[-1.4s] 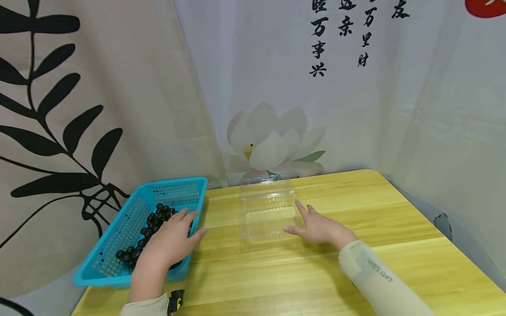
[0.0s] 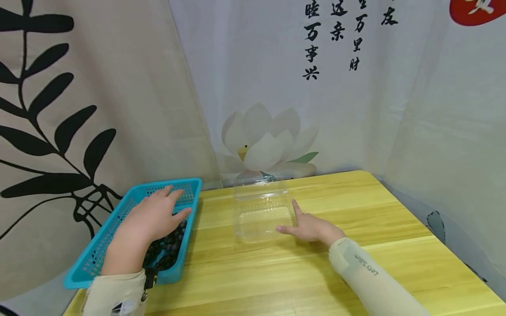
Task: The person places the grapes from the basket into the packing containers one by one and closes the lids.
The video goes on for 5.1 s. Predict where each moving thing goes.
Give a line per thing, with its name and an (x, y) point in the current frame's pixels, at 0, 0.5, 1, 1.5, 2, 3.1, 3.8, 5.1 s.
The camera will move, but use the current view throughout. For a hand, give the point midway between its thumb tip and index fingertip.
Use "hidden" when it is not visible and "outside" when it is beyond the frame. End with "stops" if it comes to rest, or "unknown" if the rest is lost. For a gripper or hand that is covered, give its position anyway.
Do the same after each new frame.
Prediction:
blue-purple grape bunch: (176, 239) (176, 239) (176, 239) (176, 239) (176, 239) (175, 233) (173, 228) (169, 199)
left hand: (183, 201) (169, 200) (170, 209) unknown

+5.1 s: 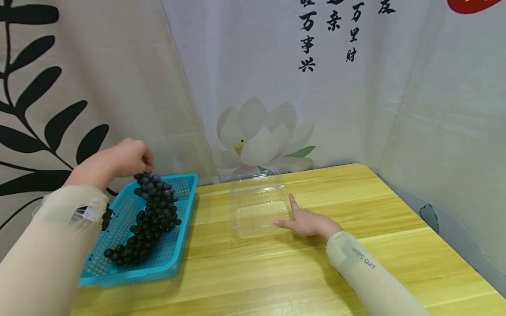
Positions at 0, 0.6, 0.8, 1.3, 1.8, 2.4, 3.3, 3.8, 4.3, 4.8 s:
blue-purple grape bunch: (160, 196) (160, 189) (161, 185) (176, 179) (188, 178) (206, 180) (227, 181) (243, 182) (257, 186) (272, 187)
left hand: (147, 170) (146, 165) (149, 163) (161, 156) (173, 156) (188, 153) (215, 156) (226, 153) (244, 157) (261, 162)

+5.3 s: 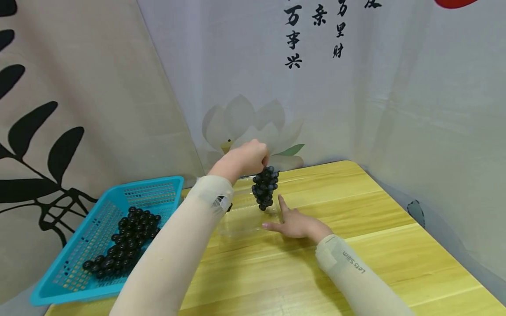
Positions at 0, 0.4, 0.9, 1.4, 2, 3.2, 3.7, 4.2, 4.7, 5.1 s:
blue-purple grape bunch: (265, 187) (260, 194) (249, 208) (243, 214) (245, 216) (255, 218) (259, 207) (260, 209) (256, 209) (266, 212)
left hand: (256, 166) (249, 174) (232, 179) (222, 197) (226, 204) (248, 216) (252, 200) (252, 206) (245, 203) (259, 210)

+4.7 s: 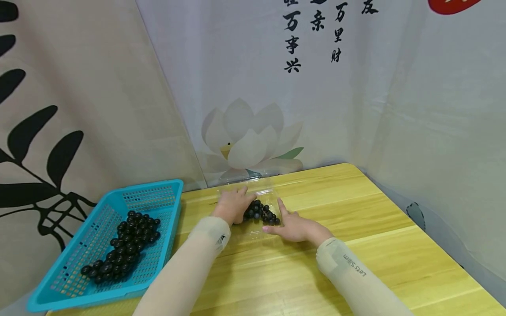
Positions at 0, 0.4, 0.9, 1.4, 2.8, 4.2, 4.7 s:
blue-purple grape bunch: (256, 212) (266, 214) (267, 206) (267, 208) (249, 211) stops
left hand: (245, 206) (259, 213) (261, 222) (259, 218) (144, 202) unknown

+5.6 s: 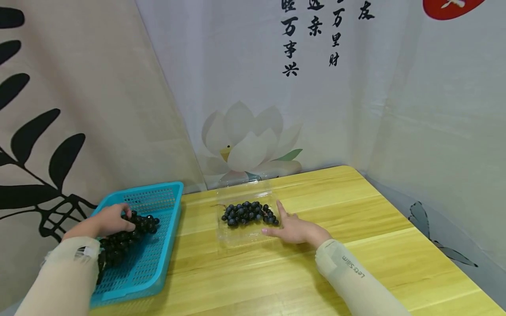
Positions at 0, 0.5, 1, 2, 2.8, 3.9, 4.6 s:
black grape bunch: (125, 237) (123, 228) (123, 218) (162, 194) (203, 193) (233, 199) (249, 211)
left hand: (128, 223) (127, 211) (128, 201) (168, 179) (205, 179) (236, 185) (249, 200)

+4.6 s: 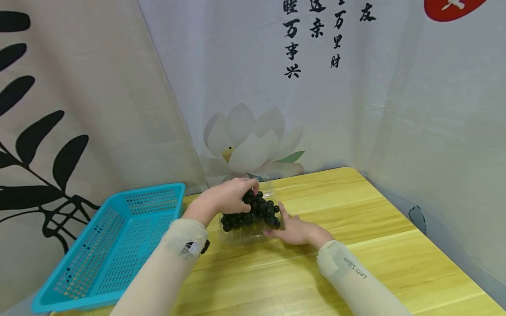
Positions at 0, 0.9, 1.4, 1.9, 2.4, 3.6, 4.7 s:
black grape bunch: (251, 212) (254, 224) (254, 225) (252, 223) (250, 202) (265, 216) (264, 213)
left hand: (250, 201) (264, 213) (267, 218) (260, 216) (260, 194) (267, 222) (265, 205)

